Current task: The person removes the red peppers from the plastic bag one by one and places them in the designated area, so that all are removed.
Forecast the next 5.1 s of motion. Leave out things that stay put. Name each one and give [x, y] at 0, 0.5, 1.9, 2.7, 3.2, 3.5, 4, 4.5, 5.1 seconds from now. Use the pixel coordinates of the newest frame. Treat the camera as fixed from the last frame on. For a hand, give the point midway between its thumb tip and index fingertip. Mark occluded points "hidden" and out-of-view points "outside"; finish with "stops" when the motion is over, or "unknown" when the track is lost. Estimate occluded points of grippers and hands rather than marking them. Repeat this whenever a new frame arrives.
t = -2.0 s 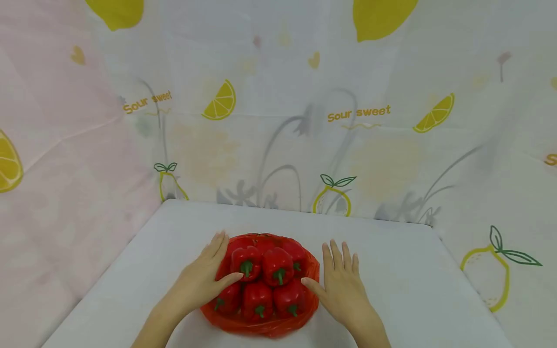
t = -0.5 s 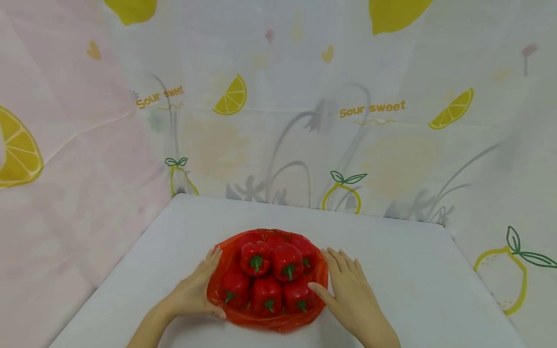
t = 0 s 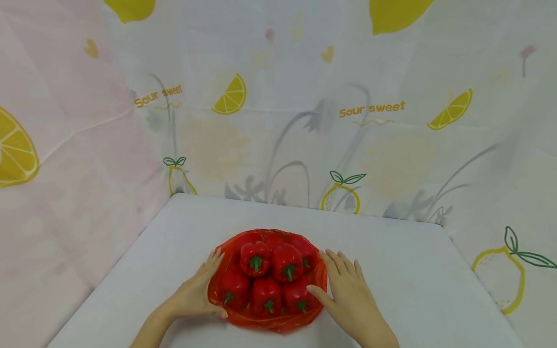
red bell pepper: [287, 262] [287, 262] [287, 261] [287, 260] [287, 258] [288, 257] [292, 254] [306, 249] [327, 246]
right hand: [310, 271] [306, 271] [276, 256] [275, 258] [275, 259] [277, 258] [282, 254] [297, 248] [319, 245]

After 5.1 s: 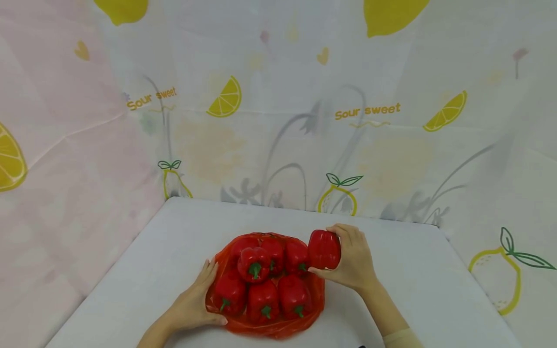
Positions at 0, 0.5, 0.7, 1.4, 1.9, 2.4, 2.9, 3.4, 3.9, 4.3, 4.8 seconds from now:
red bell pepper: [324, 249] [339, 244] [345, 244] [349, 247] [346, 247] stops
right hand: [316, 248] [334, 242] [339, 242] [342, 245] [338, 246] [336, 246] [339, 246] [340, 244] [335, 249] [329, 251] [322, 247]

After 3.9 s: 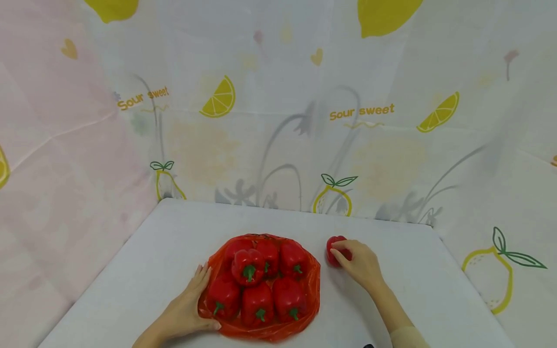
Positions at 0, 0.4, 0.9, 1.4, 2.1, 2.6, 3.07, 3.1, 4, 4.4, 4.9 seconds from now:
right hand: [330, 250] [324, 252] [317, 248] [307, 247] [284, 250] [274, 252] [266, 253] [265, 253] [238, 256] [233, 255] [233, 254]

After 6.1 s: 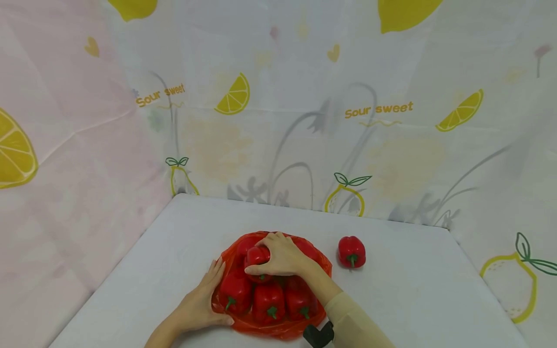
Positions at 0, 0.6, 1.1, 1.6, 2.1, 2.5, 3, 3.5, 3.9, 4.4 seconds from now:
red bell pepper: [259, 263] [259, 261] [263, 255] [270, 250] [285, 246] [292, 247] [304, 247] [320, 247] [326, 249] [337, 251]
right hand: [247, 259] [247, 261] [251, 256] [260, 251] [275, 246] [282, 246] [292, 245] [308, 245] [315, 245] [326, 247]

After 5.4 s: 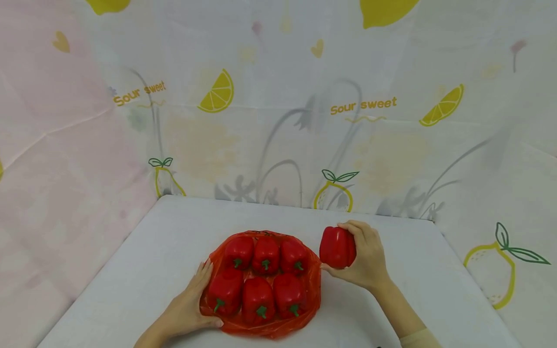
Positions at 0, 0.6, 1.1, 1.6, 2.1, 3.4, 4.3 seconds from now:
red bell pepper: [338, 247] [353, 247] [362, 248] [371, 244] [370, 246] [364, 250] [365, 251]
right hand: [329, 243] [344, 244] [356, 244] [363, 241] [361, 246] [352, 248] [356, 245]

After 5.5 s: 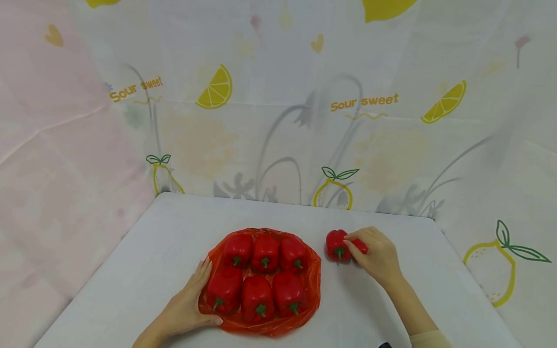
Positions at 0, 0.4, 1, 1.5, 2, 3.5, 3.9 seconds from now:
right hand: [343, 242] [334, 245] [320, 251] [310, 256] [307, 260] [291, 272] [279, 283]

